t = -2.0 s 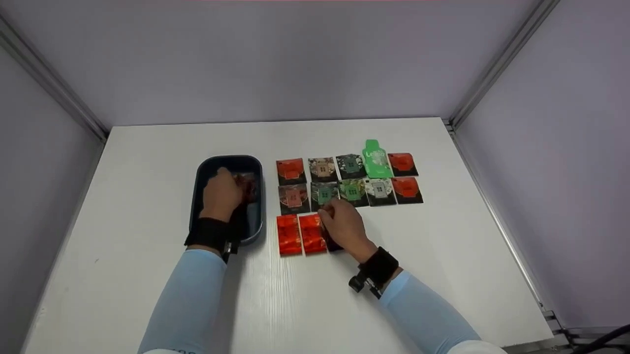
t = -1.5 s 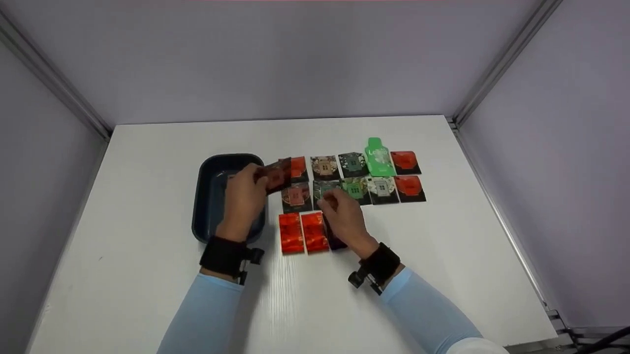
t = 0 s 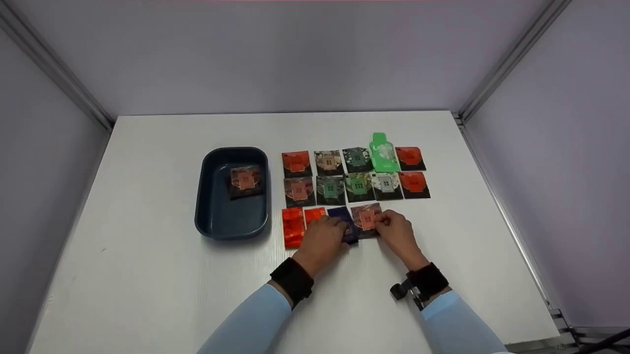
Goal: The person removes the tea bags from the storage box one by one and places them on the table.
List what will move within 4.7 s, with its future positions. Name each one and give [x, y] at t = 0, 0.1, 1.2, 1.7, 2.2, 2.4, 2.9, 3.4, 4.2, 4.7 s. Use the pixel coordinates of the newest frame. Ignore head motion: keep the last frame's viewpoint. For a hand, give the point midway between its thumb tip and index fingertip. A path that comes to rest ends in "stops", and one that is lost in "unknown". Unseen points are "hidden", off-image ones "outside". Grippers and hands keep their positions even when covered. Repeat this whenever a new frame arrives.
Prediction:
dark tea bag with reddish-pink label: [246, 181] [246, 181] [246, 181] [246, 181] [247, 174] [252, 176] [255, 180] [246, 166] [308, 184] [326, 196]
left hand: [345, 235] [344, 235] [314, 194] [248, 172] [251, 188] [250, 187] [241, 181] [230, 174] [296, 192] [311, 193]
right hand: [375, 222] [374, 222] [354, 202] [335, 201] [338, 204] [337, 204] [336, 205] [339, 206] [334, 191] [337, 195]

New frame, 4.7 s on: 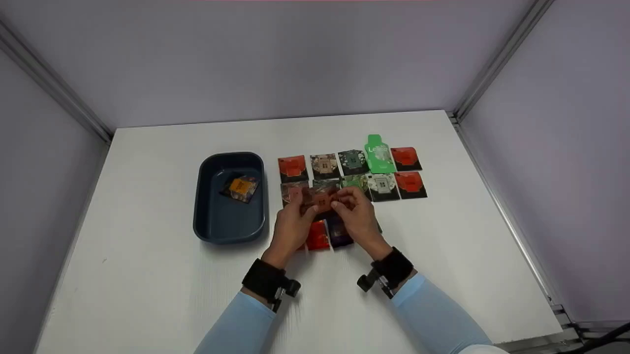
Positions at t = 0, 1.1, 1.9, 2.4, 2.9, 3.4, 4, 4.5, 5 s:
dark tea bag with reddish-pink label: [321, 200] [395, 207] [393, 217] [390, 216] [388, 218] [395, 218] stops
dark tea bag with orange label: [240, 188] [240, 188] [240, 188] [240, 188] [240, 188] hidden hidden [257, 206] [242, 189]
left hand: [307, 197] [362, 228] [363, 231] [355, 222] [324, 199] [251, 182] [250, 213] [251, 196] [229, 189]
right hand: [332, 198] [402, 207] [397, 217] [395, 218] [390, 210] [345, 198] [337, 206] stops

